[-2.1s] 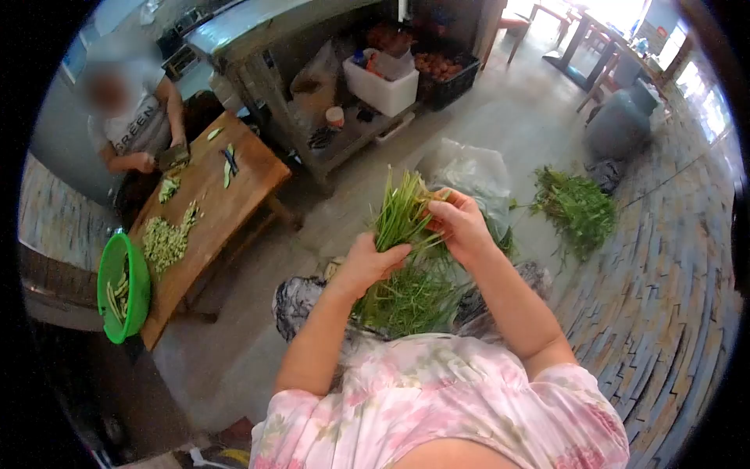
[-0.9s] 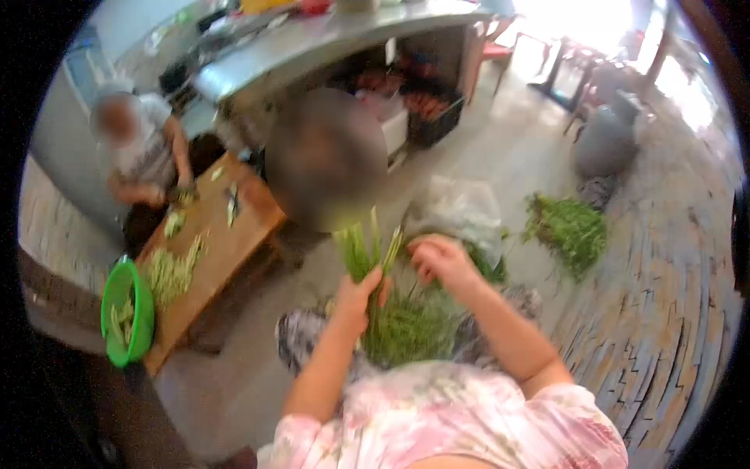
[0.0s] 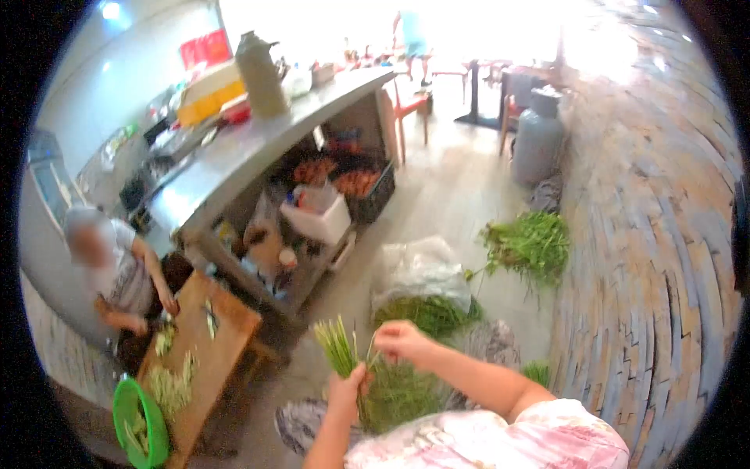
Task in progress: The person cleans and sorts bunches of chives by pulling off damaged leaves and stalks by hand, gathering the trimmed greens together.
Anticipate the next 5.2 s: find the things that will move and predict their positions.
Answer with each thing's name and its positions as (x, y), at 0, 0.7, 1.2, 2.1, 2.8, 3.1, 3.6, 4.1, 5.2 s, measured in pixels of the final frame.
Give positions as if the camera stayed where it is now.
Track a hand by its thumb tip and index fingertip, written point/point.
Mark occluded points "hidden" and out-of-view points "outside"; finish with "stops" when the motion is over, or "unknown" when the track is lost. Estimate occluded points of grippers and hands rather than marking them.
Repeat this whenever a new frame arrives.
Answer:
bunch of chives with pale stalk ends: (347, 363) (329, 360) (331, 362) (334, 365) (345, 363) (310, 369) (344, 359) (343, 368) (301, 383)
left hand: (363, 365)/(361, 366) (343, 358)/(347, 362) (343, 359)/(347, 360) (347, 363)/(355, 371) (358, 364)/(360, 367) (319, 359)/(322, 360) (365, 366)/(360, 360) (360, 370)/(359, 365) (309, 373)/(313, 374)
right hand: (375, 345)/(378, 345) (352, 356)/(353, 355) (359, 350)/(357, 351) (374, 340)/(378, 340) (364, 350)/(364, 349) (368, 340)/(369, 343) (361, 345)/(365, 349) (359, 355)/(363, 358) (402, 307)/(400, 313)

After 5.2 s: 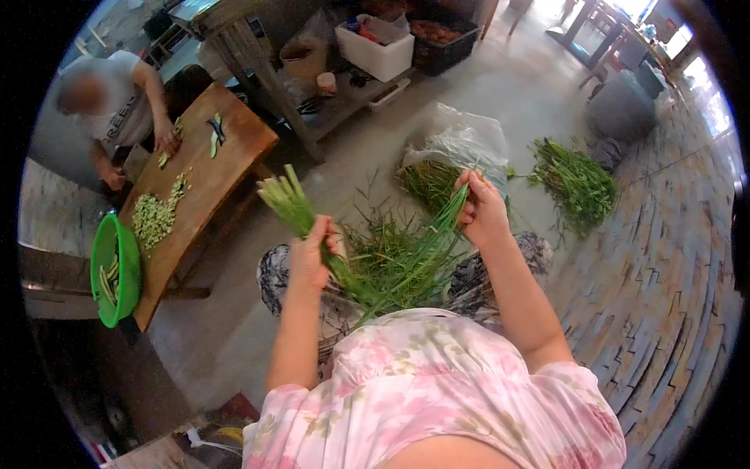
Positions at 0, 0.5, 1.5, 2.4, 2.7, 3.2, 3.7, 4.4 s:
bunch of chives with pale stalk ends: (309, 230) (381, 225) (327, 224) (362, 227) (344, 231) (375, 239) (368, 233) (324, 231)
bunch of long green chives: (436, 240) (435, 238) (455, 215) (424, 236) (416, 228) (416, 232) (427, 229) (450, 237)
left hand: (324, 218)/(327, 221) (409, 237)/(406, 220) (354, 224)/(353, 217) (373, 225)/(387, 233) (352, 219)/(364, 220) (391, 236)/(395, 241) (394, 239)/(392, 240) (346, 238)/(347, 249)
right hand: (473, 173)/(468, 179) (468, 168)/(463, 175) (499, 157)/(492, 159) (399, 182)/(402, 189) (409, 181)/(410, 189) (420, 181)/(416, 187) (421, 181)/(417, 188) (431, 181)/(435, 194)

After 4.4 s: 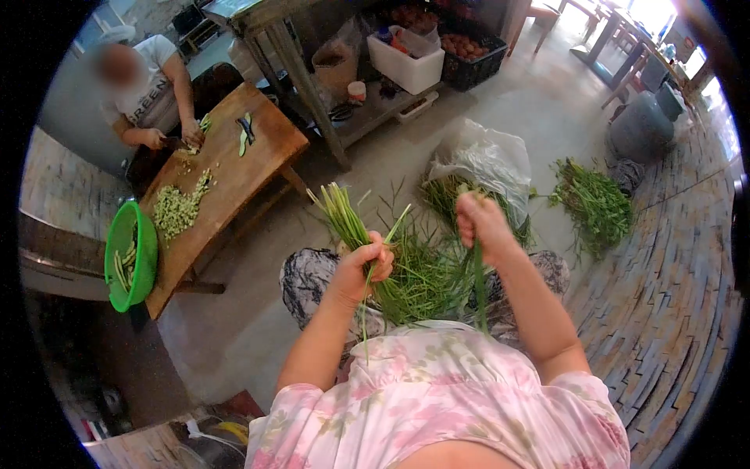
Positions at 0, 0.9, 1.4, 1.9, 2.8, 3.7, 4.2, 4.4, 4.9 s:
bunch of chives with pale stalk ends: (356, 238) (356, 215) (389, 225) (347, 240) (395, 241) (328, 226) (349, 218) (338, 244) (407, 256)
bunch of long green chives: (476, 252) (463, 244) (464, 244) (516, 223) (447, 253) (470, 250) (485, 251) (505, 242) (502, 234)
left hand: (378, 246)/(377, 256) (384, 209)/(385, 205) (417, 228)/(417, 223) (356, 231)/(372, 230) (412, 239)/(413, 239) (349, 221)/(347, 214) (366, 201)/(367, 201) (354, 230)/(354, 233) (424, 270)/(424, 258)
right hand: (462, 197)/(464, 210) (438, 198)/(433, 200) (458, 187)/(452, 189) (560, 166)/(554, 165) (429, 212)/(432, 211) (455, 206)/(454, 206) (515, 187)/(506, 189) (560, 189)/(548, 188) (558, 189)/(550, 188)

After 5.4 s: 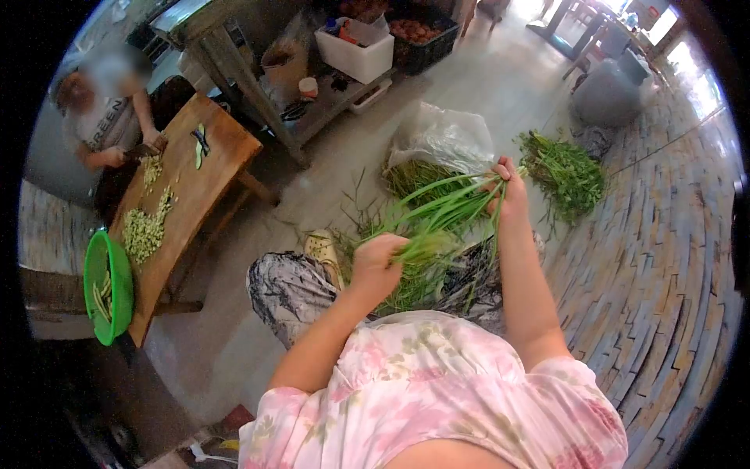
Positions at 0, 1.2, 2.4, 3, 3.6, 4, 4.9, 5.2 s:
bunch of chives with pale stalk ends: (410, 250) (371, 231) (361, 211) (353, 227) (333, 230) (292, 245) (372, 213) (363, 213)
bunch of long green chives: (464, 205) (415, 237) (431, 254) (417, 239) (440, 235) (435, 214) (423, 235) (414, 235)
left hand: (402, 252)/(405, 239) (383, 223)/(395, 221) (382, 218)/(378, 217) (372, 223)/(382, 230) (355, 225)/(358, 229) (307, 227)/(313, 228) (391, 213)/(403, 216) (382, 207)/(389, 219)
right hand: (512, 157)/(504, 159) (381, 197)/(387, 198) (399, 220)/(401, 223) (388, 195)/(390, 196) (410, 184)/(410, 189) (466, 141)/(459, 146) (429, 167)/(422, 175) (428, 167)/(422, 175)

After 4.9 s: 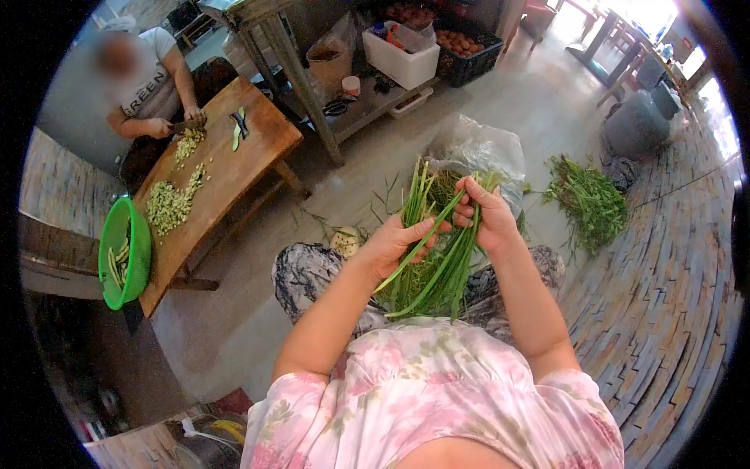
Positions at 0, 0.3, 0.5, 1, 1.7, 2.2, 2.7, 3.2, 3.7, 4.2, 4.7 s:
bunch of chives with pale stalk ends: (412, 217) (403, 215) (351, 210) (396, 222) (391, 234) (326, 233) (311, 230) (373, 235) (392, 230) (366, 229) (363, 217)
bunch of long green chives: (457, 244) (449, 242) (452, 239) (458, 238) (440, 255) (446, 248) (446, 242) (440, 240) (434, 246) (441, 250) (455, 252)
left hand: (431, 219)/(441, 223) (423, 212)/(427, 224) (371, 197)/(376, 206) (421, 230)/(419, 233) (399, 224)/(413, 224) (329, 211)/(337, 214) (322, 209)/(328, 211) (377, 218)/(396, 218) (406, 230)/(419, 232) (376, 215)/(382, 223) (396, 227)/(388, 213)
right hand: (471, 179)/(463, 186) (470, 179)/(463, 187) (483, 174)/(477, 181) (461, 184)/(460, 192) (413, 216)/(415, 217) (445, 199)/(447, 201) (466, 186)/(464, 189) (433, 191)/(430, 194) (418, 197)/(420, 197) (432, 207)/(432, 210) (448, 205)/(448, 208)

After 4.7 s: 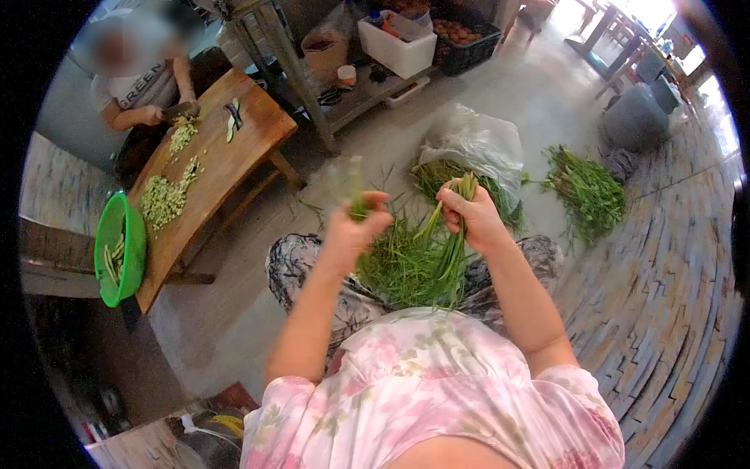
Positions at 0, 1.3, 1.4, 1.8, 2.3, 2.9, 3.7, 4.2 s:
bunch of chives with pale stalk ends: (357, 205) (390, 215) (398, 216) (351, 225) (396, 224) (370, 221) (435, 241) (439, 251)
bunch of long green chives: (452, 240) (442, 242) (442, 242) (485, 235) (516, 233) (508, 222) (620, 257) (530, 330)
left hand: (392, 215)/(383, 200) (416, 225)/(412, 215) (423, 228)/(419, 221) (372, 213)/(373, 220) (425, 229)/(425, 234) (395, 215)/(398, 216) (444, 226)/(460, 216) (449, 236)/(455, 223)
right hand: (445, 193)/(445, 196) (424, 199)/(429, 202) (425, 199)/(430, 202) (540, 169)/(532, 174) (577, 180)/(573, 186) (563, 176)/(554, 183) (661, 253)/(651, 248) (558, 313)/(564, 315)

